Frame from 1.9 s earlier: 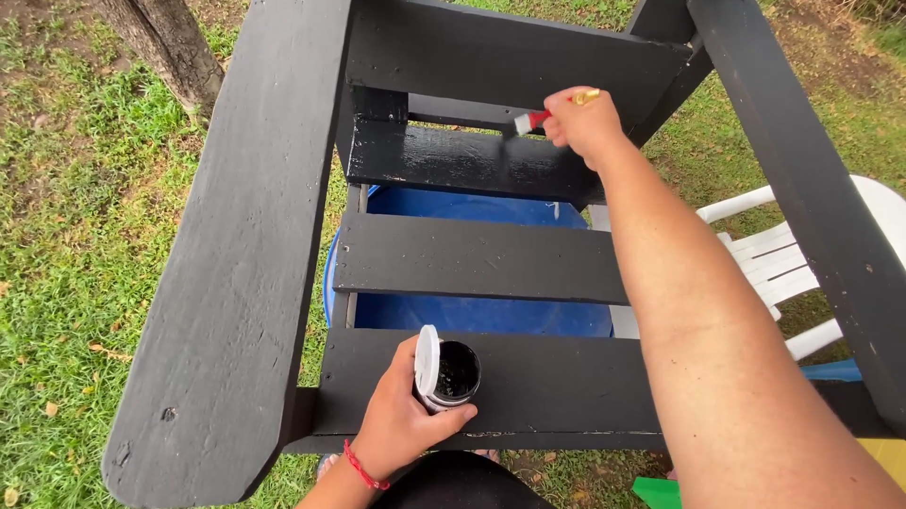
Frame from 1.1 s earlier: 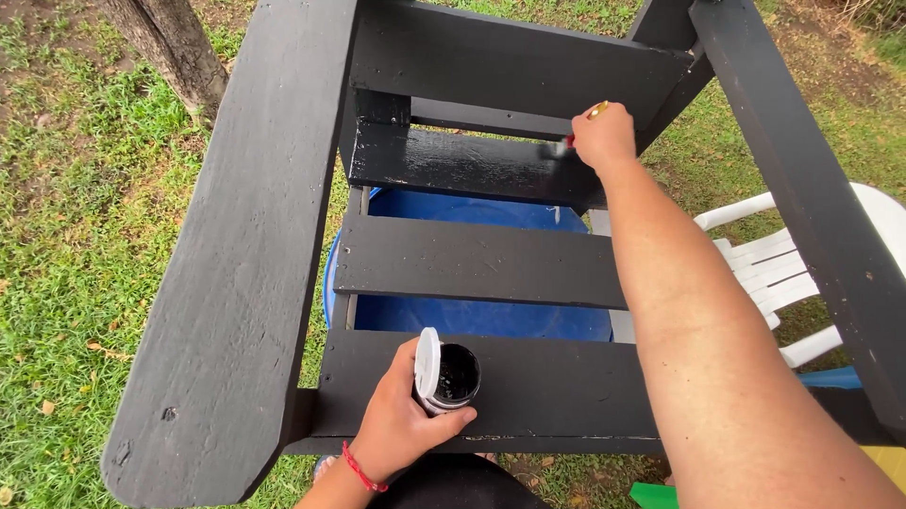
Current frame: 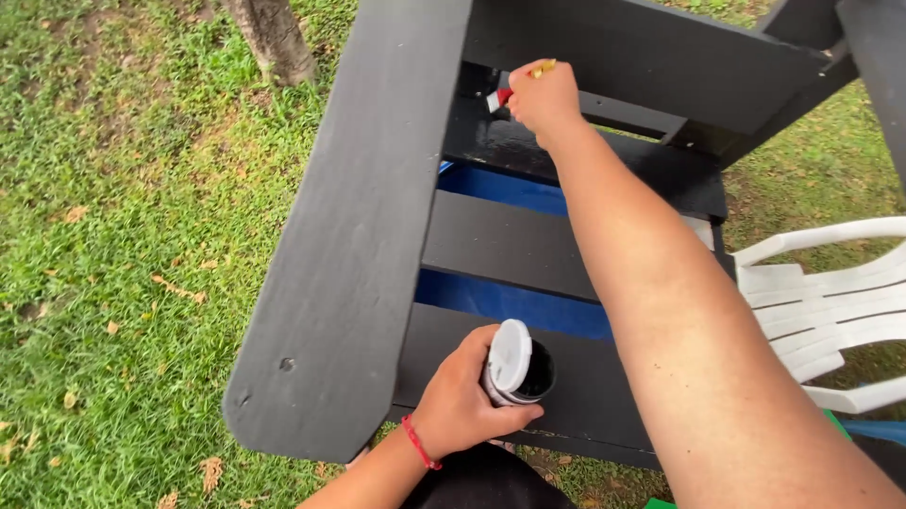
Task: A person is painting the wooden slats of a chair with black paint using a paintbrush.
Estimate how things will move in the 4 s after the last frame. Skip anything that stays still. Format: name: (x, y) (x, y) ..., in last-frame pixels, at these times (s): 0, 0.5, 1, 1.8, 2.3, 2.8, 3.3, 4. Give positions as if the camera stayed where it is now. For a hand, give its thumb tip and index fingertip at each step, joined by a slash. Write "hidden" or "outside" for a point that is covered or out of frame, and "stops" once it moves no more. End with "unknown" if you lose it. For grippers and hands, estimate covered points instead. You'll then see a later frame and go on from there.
red-handled paintbrush: (510, 93) (563, 103) (485, 79) (491, 89) (567, 90) (535, 85) (582, 105) (615, 108)
right hand: (531, 81)/(524, 71) (577, 82)/(578, 92) (497, 74)/(486, 88) (502, 84)/(487, 94) (581, 87)/(572, 101) (547, 74)/(542, 76) (606, 91)/(602, 92) (628, 98)/(625, 110)

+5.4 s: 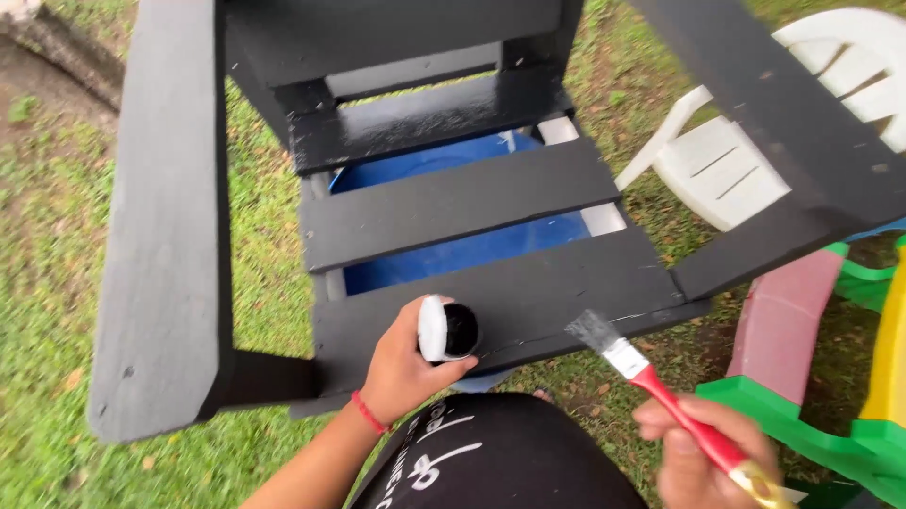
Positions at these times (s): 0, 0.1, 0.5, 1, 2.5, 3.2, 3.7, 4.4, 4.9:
red-handled paintbrush: (662, 393) (656, 400) (525, 445) (490, 429) (557, 289) (399, 182) (349, 175) (336, 199) (317, 174)
black paint jar with white flip lid: (449, 332) (454, 343) (458, 374) (454, 377) (433, 331) (404, 326) stops
left hand: (470, 363)/(451, 305) (474, 372)/(452, 308) (470, 389)/(444, 346) (462, 388)/(436, 351) (470, 354)/(413, 300) (433, 350)/(386, 303) (431, 354)/(388, 303) (424, 354)/(379, 300) (426, 360)/(392, 305)
right hand: (677, 436)/(682, 407) (687, 448)/(686, 417) (546, 500)/(558, 467) (501, 486)/(510, 457) (591, 264)/(583, 279) (409, 174)/(406, 172) (361, 178)/(353, 176) (336, 187)/(335, 190) (326, 160)/(322, 170)

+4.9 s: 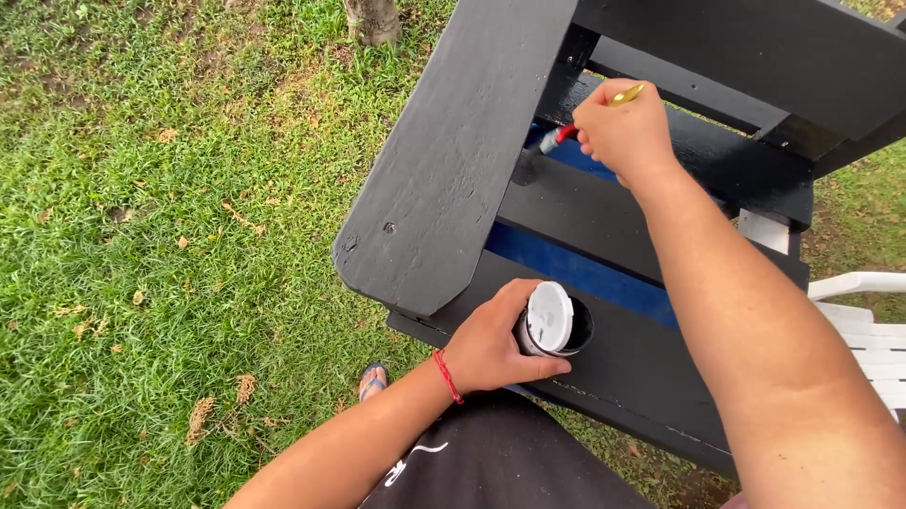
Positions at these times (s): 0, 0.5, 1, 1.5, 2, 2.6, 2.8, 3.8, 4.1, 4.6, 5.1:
red-handled paintbrush: (571, 130) (548, 115) (542, 131) (582, 154) (594, 159) (578, 141) (557, 118) (534, 147) (550, 187) (737, 378) outside
black paint jar with white flip lid: (555, 322) (554, 323) (555, 326) (558, 329) (557, 328) (557, 330) (559, 330) (560, 329) (560, 329) (543, 323) (588, 360)
left hand: (565, 367)/(554, 293) (565, 367)/(552, 295) (565, 370)/(552, 297) (570, 373)/(553, 298) (569, 373)/(553, 297) (568, 375)/(556, 302) (568, 375)/(556, 302) (569, 373)/(555, 299) (570, 372)/(554, 295) (554, 349)/(543, 291) (600, 395)/(576, 331)
right hand: (587, 123)/(581, 130) (565, 111)/(559, 117) (558, 125)/(546, 129) (601, 143)/(590, 152) (607, 151)/(599, 160) (591, 133)/(589, 144) (570, 108)/(562, 119) (539, 138)/(537, 152) (559, 177)/(558, 186) (754, 437)/(761, 378) outside

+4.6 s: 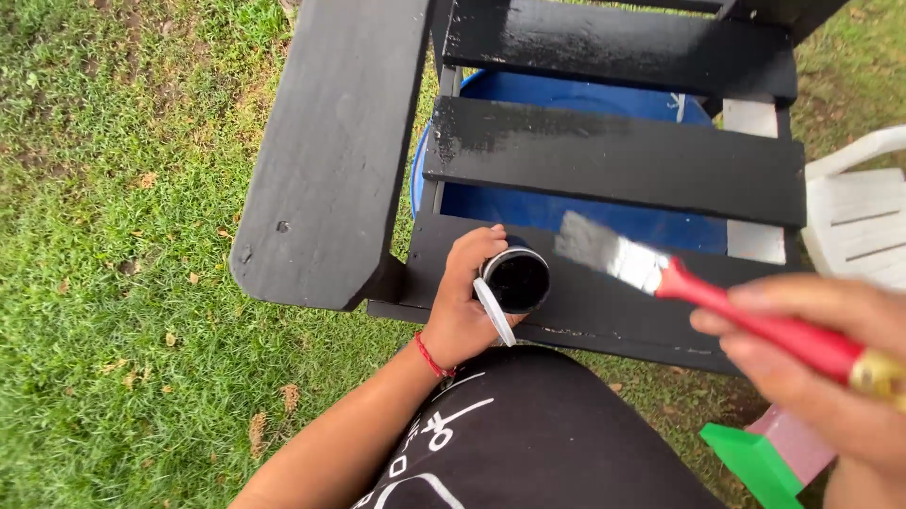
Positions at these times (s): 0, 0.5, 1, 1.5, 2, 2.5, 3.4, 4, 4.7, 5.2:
red-handled paintbrush: (708, 294) (756, 454) (664, 435) (679, 418) (686, 433) (747, 438) (760, 274) (738, 128) (700, 97) (845, 126)
black paint jar with white flip lid: (512, 280) (551, 311) (607, 340) (617, 349) (615, 352) (607, 341) (572, 276) (544, 274) (539, 278) (535, 283)
left hand: (532, 304)/(503, 248) (575, 343)/(528, 285) (598, 380)/(576, 315) (613, 380)/(588, 327) (601, 393)/(580, 327) (601, 377)/(581, 315) (602, 318)/(557, 246) (574, 311)/(526, 249) (568, 317)/(532, 249) (563, 322)/(530, 252)
right hand: (735, 352)/(732, 289) (807, 500)/(759, 475) outside/(696, 479) (672, 453)/(684, 423) (668, 447)/(685, 417) (723, 450)/(727, 426) (814, 279)/(798, 276) (771, 120)/(762, 119) (728, 56)/(732, 100) (865, 104)/(857, 119)

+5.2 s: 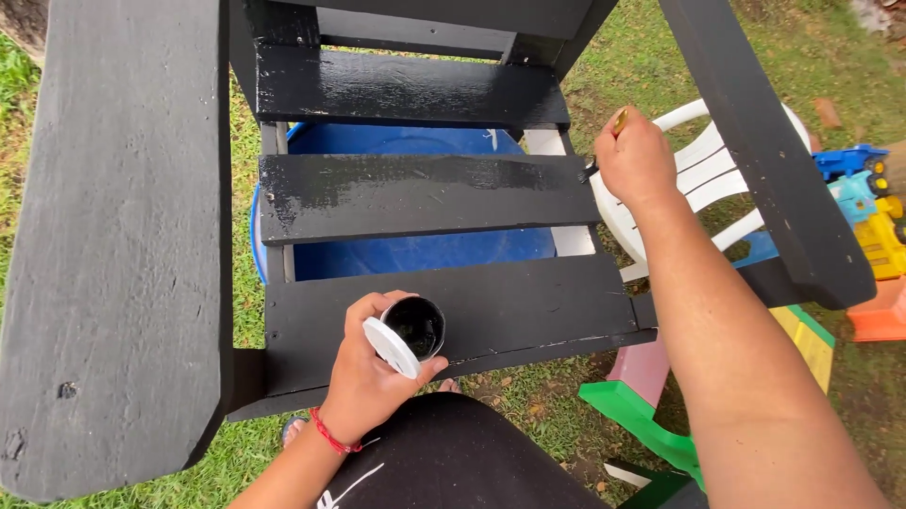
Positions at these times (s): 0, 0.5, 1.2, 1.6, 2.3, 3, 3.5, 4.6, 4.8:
red-handled paintbrush: (603, 147) (536, 131) (534, 132) (610, 142) (524, 116) (534, 155) (503, 122) (571, 119) (561, 137)
right hand: (610, 130)/(608, 142) (551, 110)/(544, 122) (545, 108)/(546, 135) (623, 115)/(619, 134) (530, 96)/(534, 111) (543, 128)/(548, 134) (505, 107)/(512, 125) (584, 101)/(583, 110) (571, 114)/(570, 136)

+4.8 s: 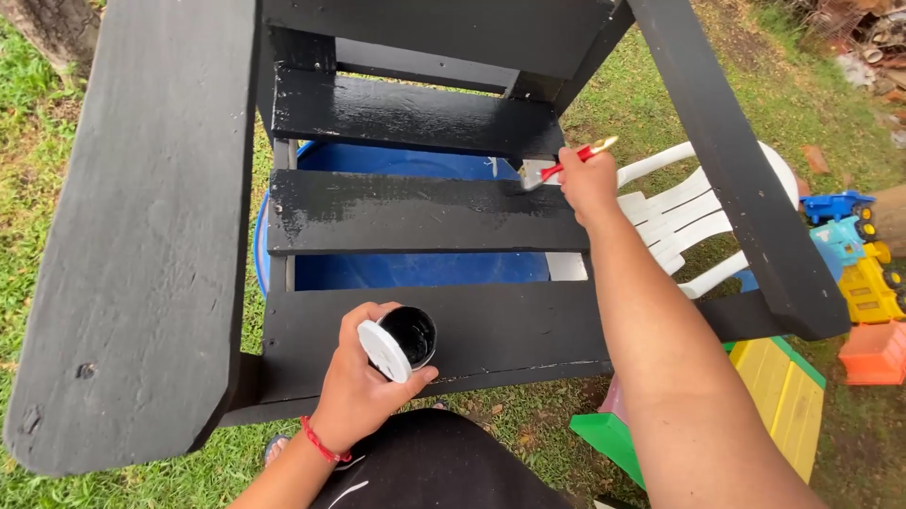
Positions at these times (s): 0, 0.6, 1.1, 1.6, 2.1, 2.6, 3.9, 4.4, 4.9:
red-handled paintbrush: (558, 168) (609, 187) (633, 205) (638, 200) (576, 182) (437, 157) (428, 163) (399, 153) (449, 140)
right hand: (567, 148)/(566, 168) (623, 171)/(626, 180) (651, 195)/(649, 202) (659, 190)/(651, 197) (576, 166)/(577, 184) (441, 143)/(444, 152) (428, 154)/(432, 168) (406, 138)/(404, 149) (456, 143)/(463, 156)

